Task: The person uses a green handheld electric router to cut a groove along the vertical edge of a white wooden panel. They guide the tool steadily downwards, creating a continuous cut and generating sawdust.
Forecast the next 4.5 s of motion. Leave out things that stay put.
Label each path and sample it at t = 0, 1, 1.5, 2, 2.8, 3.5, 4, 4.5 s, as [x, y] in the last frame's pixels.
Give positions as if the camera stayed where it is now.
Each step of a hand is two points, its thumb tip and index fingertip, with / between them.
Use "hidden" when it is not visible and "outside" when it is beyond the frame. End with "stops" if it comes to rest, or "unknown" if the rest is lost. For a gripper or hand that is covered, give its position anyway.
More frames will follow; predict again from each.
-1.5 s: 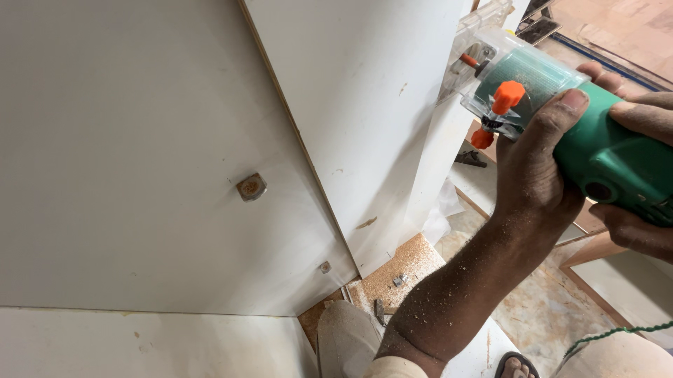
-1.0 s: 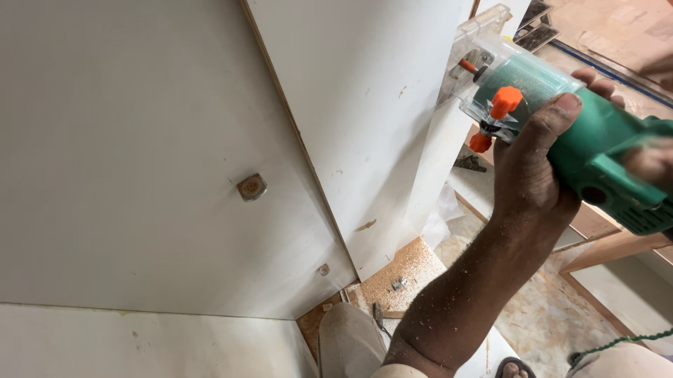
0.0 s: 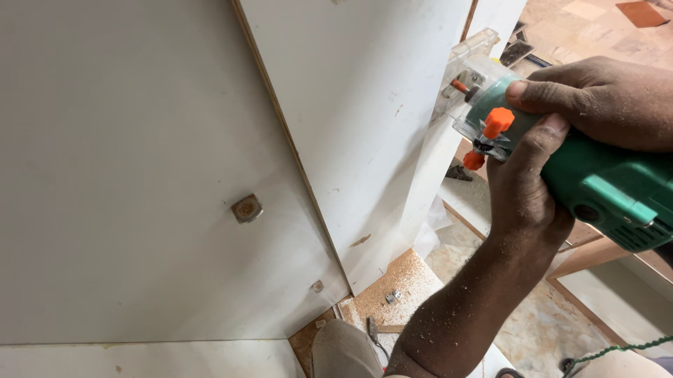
green handheld electric router: [573, 160] [566, 163] [564, 166] [558, 166] [558, 169] [554, 173] stops
left hand: [555, 122]/[545, 99] [545, 127]/[538, 99] [544, 129]/[535, 98] [540, 129]/[534, 101] [539, 132]/[538, 110] [531, 135]/[536, 109] [532, 137]/[526, 115] [532, 139]/[524, 115]
right hand: [514, 93]/[522, 100] [510, 98]/[522, 112] [509, 100]/[519, 115] [508, 104]/[518, 114] [506, 107]/[517, 131] [500, 109]/[514, 140] [502, 111]/[507, 130] [499, 113]/[508, 136]

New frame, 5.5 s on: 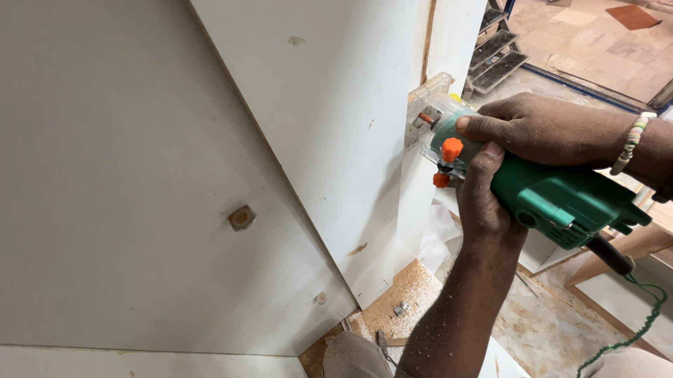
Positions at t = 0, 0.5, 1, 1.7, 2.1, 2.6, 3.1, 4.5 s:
green handheld electric router: [515, 176] [515, 178] [511, 180] [505, 197] [494, 193] [494, 197] [495, 204] [493, 206]
left hand: [491, 146]/[493, 124] [491, 148]/[497, 128] [488, 149]/[489, 127] [471, 166]/[478, 145] [464, 171]/[468, 151] [462, 168]/[471, 144] [464, 173]/[467, 151] [463, 177]/[469, 154]
right hand: [467, 124]/[481, 136] [460, 126]/[480, 143] [463, 129]/[478, 142] [462, 141]/[483, 154] [449, 141]/[464, 156] [443, 145]/[458, 157] [445, 150]/[460, 159] [442, 154]/[457, 165]

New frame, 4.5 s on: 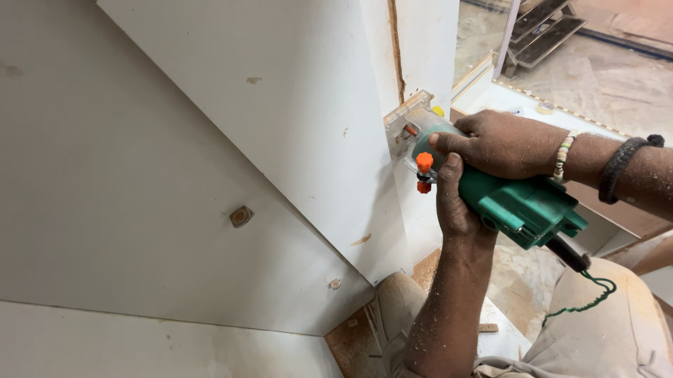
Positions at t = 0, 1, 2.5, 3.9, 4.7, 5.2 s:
green handheld electric router: [486, 187] [504, 154] [495, 175] [552, 260] [537, 241] [517, 186]
left hand: [452, 158]/[468, 135] [465, 122]/[478, 97] [463, 147]/[477, 126] [572, 256]/[559, 237] [534, 232]/[534, 217] [488, 169]/[506, 150]
right hand: [431, 137]/[453, 147] [444, 100]/[478, 116] [438, 125]/[466, 141] [537, 219]/[548, 212] [563, 274]/[533, 191] [609, 221]/[532, 142]

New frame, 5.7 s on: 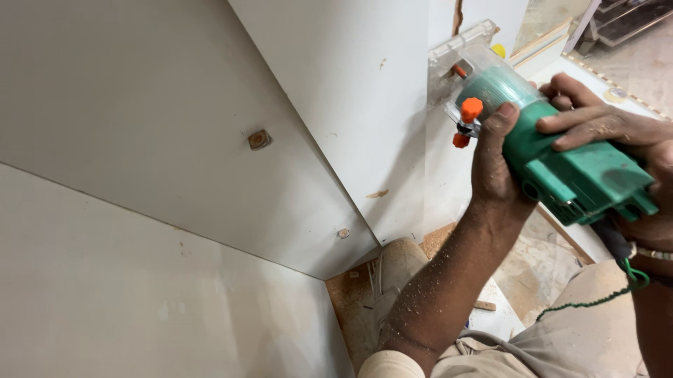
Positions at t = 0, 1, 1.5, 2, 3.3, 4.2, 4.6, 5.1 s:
green handheld electric router: [542, 140] [532, 132] [526, 136] [527, 136] [519, 132] [519, 142] [516, 143] [514, 149]
left hand: [507, 116]/[534, 100] [504, 109]/[519, 94] [501, 112]/[523, 101] [510, 116]/[529, 101] [501, 113]/[520, 97] [499, 116]/[515, 97] [497, 118]/[514, 99] [496, 124]/[511, 104]
right hand: [640, 166]/[552, 144] [567, 155]/[566, 144] [577, 150]/[551, 145] [596, 139]/[545, 143] [626, 111]/[544, 135] [472, 93]/[495, 115] [465, 94]/[494, 118] [463, 98]/[492, 122]

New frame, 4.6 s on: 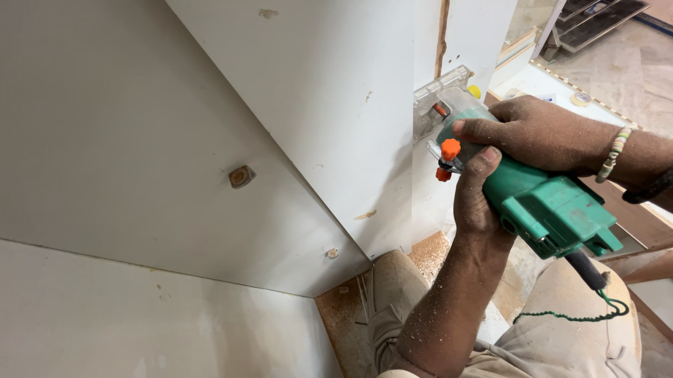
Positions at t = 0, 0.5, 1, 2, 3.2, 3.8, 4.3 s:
green handheld electric router: [509, 176] [507, 182] [507, 183] [506, 184] [503, 188] stops
left hand: [491, 155]/[503, 129] [489, 160]/[500, 133] [489, 162]/[497, 138] [490, 164]/[501, 137] [489, 168]/[501, 139] [487, 171]/[499, 144] [488, 171]/[498, 145]
right hand: [456, 129]/[485, 148] [454, 133]/[483, 152] [457, 134]/[483, 152] [458, 135]/[484, 153] [458, 140]/[481, 155] stops

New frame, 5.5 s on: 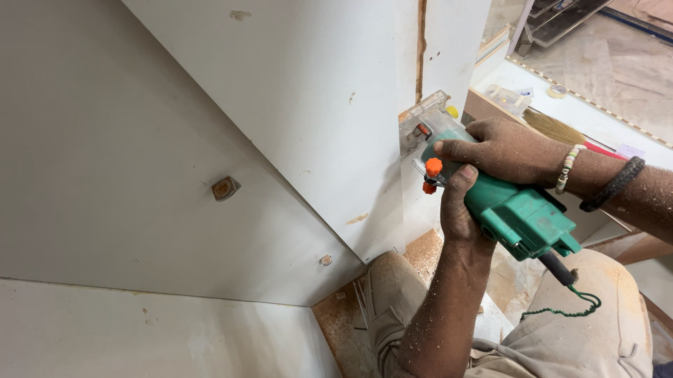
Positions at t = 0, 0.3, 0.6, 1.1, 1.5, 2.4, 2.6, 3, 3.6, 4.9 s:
right hand: [437, 147]/[462, 152] [437, 147]/[465, 154] [436, 149]/[464, 158] [439, 151]/[468, 161] [437, 152]/[467, 161] [439, 155]/[468, 165] [438, 156]/[468, 166] [439, 156]/[471, 168] [440, 158]/[468, 168] [439, 162]/[459, 168]

